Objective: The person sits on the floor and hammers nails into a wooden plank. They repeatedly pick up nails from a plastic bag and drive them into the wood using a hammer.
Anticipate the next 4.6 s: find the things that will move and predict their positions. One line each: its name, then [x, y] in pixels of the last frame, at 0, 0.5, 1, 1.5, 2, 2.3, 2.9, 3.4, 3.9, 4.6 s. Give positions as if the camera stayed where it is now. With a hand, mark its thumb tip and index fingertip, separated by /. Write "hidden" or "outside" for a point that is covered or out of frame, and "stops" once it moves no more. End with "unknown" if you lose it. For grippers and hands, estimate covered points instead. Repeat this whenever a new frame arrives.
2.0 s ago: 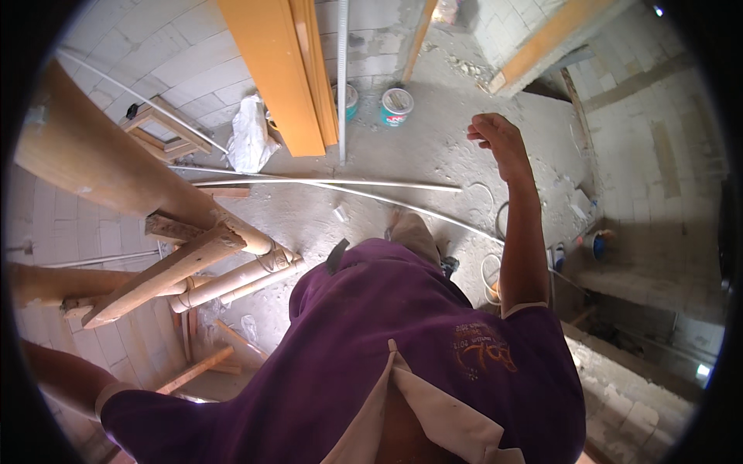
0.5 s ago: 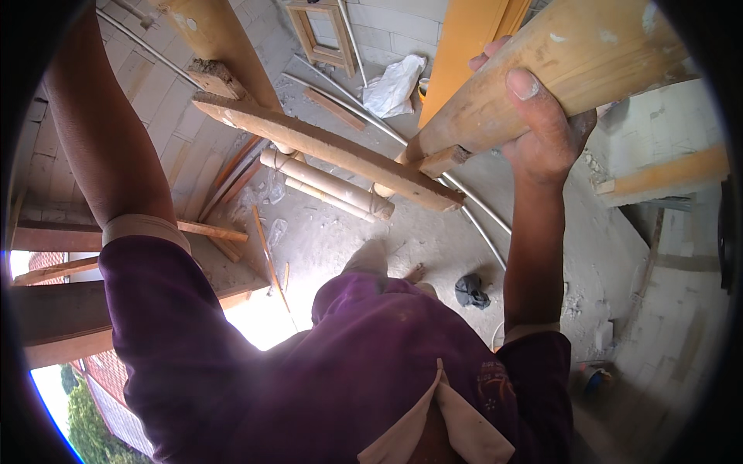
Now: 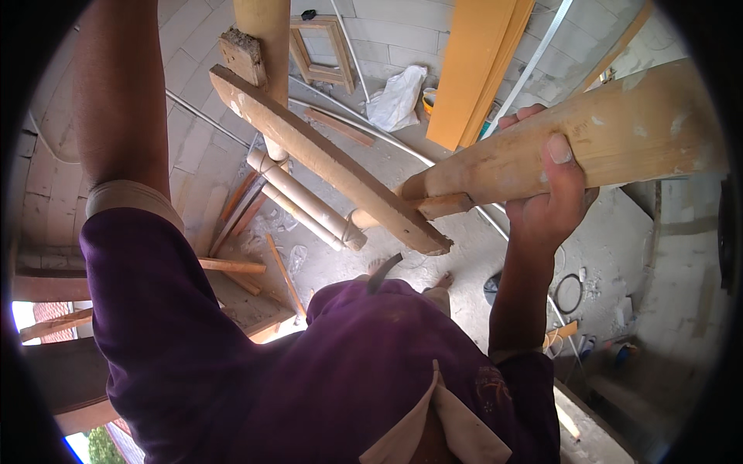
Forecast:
bamboo ladder: [329, 162] [280, 160] [282, 162] [347, 173] [391, 207] [405, 223] [383, 221] [389, 223] [405, 226] [405, 224]
reddish-brown wooden plank: hidden hidden outside [446, 24] [521, 106] [534, 148] [477, 171] [476, 181] [476, 176] [477, 175]
chisel with orange grip: hidden hidden [600, 133] [593, 211] [570, 270] [558, 285] [507, 271] [502, 260] stops
claw hammer: hidden hidden [545, 94] [573, 191] [565, 253] [555, 269] [503, 259] [498, 252] hidden hidden
right hand: [554, 140]/[553, 102] [416, 163]/[421, 154] [335, 177]/[351, 179] [405, 204]/[413, 207] [441, 244]/[440, 245] [449, 256]/[447, 257] [420, 249]/[417, 253] [422, 245]/[418, 251] [513, 284]/[526, 286] [515, 290]/[527, 293]

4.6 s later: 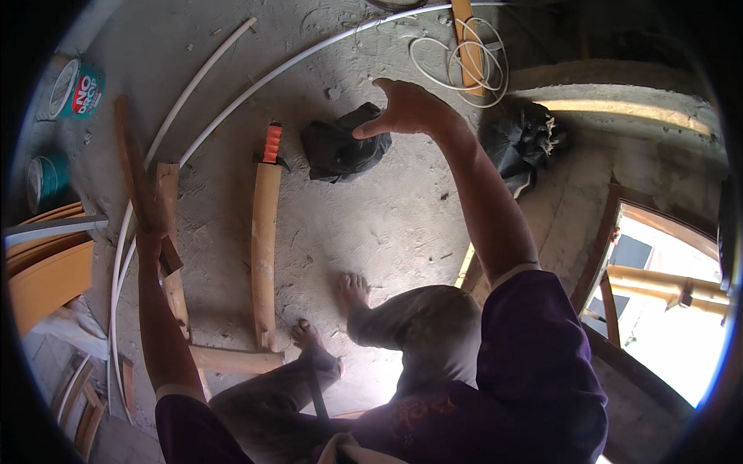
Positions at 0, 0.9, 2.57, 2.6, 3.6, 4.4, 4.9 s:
bamboo ladder: [226, 354] [230, 327] stops
claw hammer: hidden hidden [266, 163] [266, 163] [266, 163] [339, 103] [399, 130]
black plastic bag: [345, 146] [350, 164] [446, 206] stops
left hand: [162, 233]/[149, 219] [166, 220]/[144, 220] [175, 221]/[132, 210] [177, 223]/[134, 210] [176, 229]/[137, 209] stops
right hand: [363, 128]/[377, 93] [396, 187]/[394, 172] [283, 170]/[293, 157] [278, 163]/[291, 151] [347, 119]/[350, 104] [377, 73]/[380, 77] [279, 164]/[286, 135]

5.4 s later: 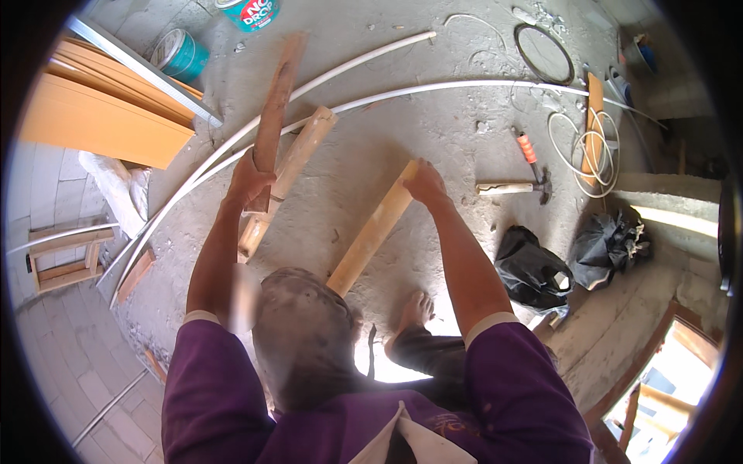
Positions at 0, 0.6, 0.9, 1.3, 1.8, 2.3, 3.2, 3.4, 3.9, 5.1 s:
bamboo ladder: [296, 273] [327, 278] [331, 279] [329, 276] [270, 300] [274, 303] [273, 285] stops
reddish-brown wooden plank: [272, 118] [346, 115] [356, 115] [351, 116] [358, 199] [363, 204] [375, 196] [354, 208] [363, 150] [431, 128]
left hand: [274, 178]/[260, 149] [297, 176]/[293, 143] [298, 170]/[295, 144] [295, 172]/[291, 152] [332, 257]/[318, 239] [328, 247]/[314, 229] [323, 248]/[313, 230] [325, 250]/[313, 235] [299, 206]/[281, 184] [404, 196]/[389, 170]
right hand: [399, 180]/[415, 161] [403, 181]/[419, 162] [402, 183]/[418, 164] [402, 182]/[421, 161] [427, 171]/[440, 158] [435, 174]/[447, 159] [542, 177]/[543, 147] [519, 251]/[518, 214] [520, 229]/[523, 183] [519, 236]/[525, 190]

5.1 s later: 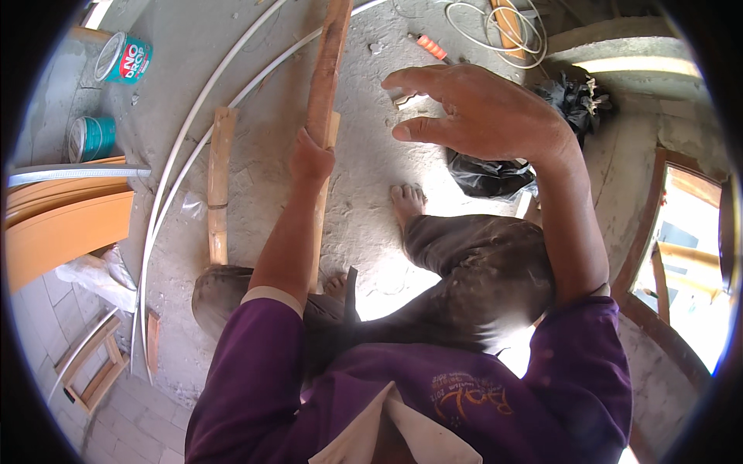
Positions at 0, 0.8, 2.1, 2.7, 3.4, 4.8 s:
black plastic bag: [490, 172] [490, 172] [490, 172] [490, 172] [490, 172] [488, 155]
left hand: [328, 148]/[304, 131] [330, 152]/[309, 133] [329, 151]/[312, 147] [326, 151]/[308, 146] [324, 151]/[307, 146] [323, 151]/[302, 143]
right hand: [408, 129]/[400, 84] [398, 118]/[395, 87] [403, 112]/[404, 79] [458, 130]/[463, 92] [657, 317]/[690, 212] [499, 162]/[497, 160]

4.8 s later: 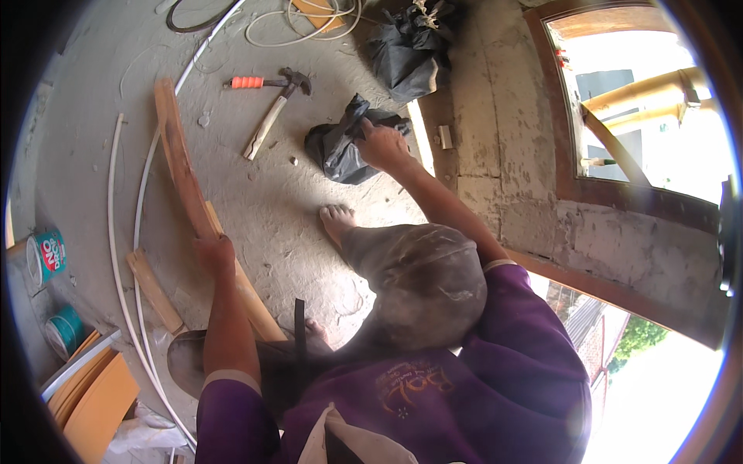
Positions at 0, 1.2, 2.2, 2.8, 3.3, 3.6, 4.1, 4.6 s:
reddish-brown wooden plank: [181, 168] [178, 168] [179, 165] [179, 166] [178, 165] [179, 166] [182, 168] [215, 170]
black plastic bag: [351, 142] [354, 144] [364, 152] [365, 151] [365, 148] [357, 148] stops
metal nail: hidden hidden hidden hidden hidden hidden [419, 148] [318, 191]
small bunch of metal nails: hidden hidden hidden hidden hidden hidden [416, 156] [326, 202]
left hand: [220, 236]/[202, 241] [219, 236]/[200, 242] [218, 236]/[199, 242] [218, 237]/[199, 243] [218, 236]/[199, 243] [218, 235]/[198, 242] [219, 234]/[201, 240] [259, 227]/[236, 231]
right hand: [367, 140]/[366, 138] [335, 145]/[329, 138] [371, 154]/[374, 145] [353, 155]/[353, 150] [381, 142]/[378, 142] [413, 138]/[405, 143] [419, 130]/[414, 146] [323, 193]/[336, 201]

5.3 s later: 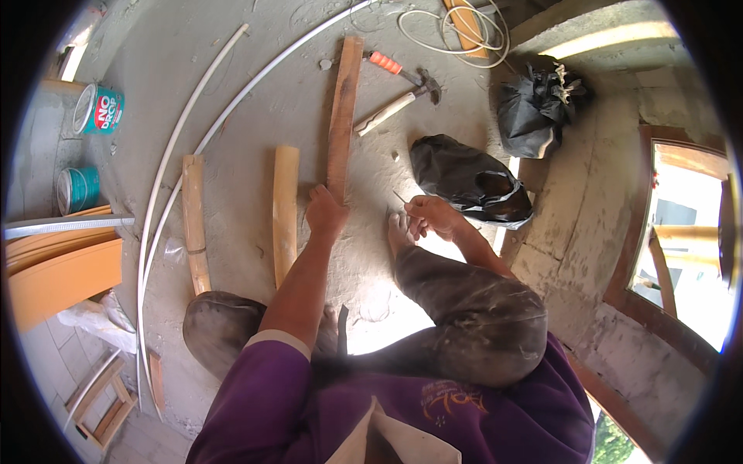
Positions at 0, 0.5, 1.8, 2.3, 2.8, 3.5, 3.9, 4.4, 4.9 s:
claw hammer: [397, 107] [397, 107] [397, 107] [397, 107] [419, 109] [406, 174] [384, 185] [380, 183] [365, 194]
metal nail: [401, 198] [395, 194] [320, 157] [318, 157] [318, 188] [316, 173] [316, 170] [318, 183] [323, 185]
small bunch of metal nails: [409, 209] [402, 204] [408, 143] [388, 157] stops
left hand: [346, 206]/[322, 190] [388, 196]/[387, 194] [326, 166]/[329, 163] [325, 166]/[321, 163] [312, 181]/[310, 181] [321, 172]/[322, 167] [320, 170]/[321, 165] [319, 180]/[320, 178] [323, 185]/[322, 181]
right hand: [407, 210]/[412, 216] [399, 193]/[397, 195] [417, 145]/[422, 145] [385, 133]/[397, 132] [402, 113]/[405, 119] [412, 187]/[418, 197] [391, 209]/[401, 199] [391, 203]/[385, 196] [378, 220]/[384, 204]

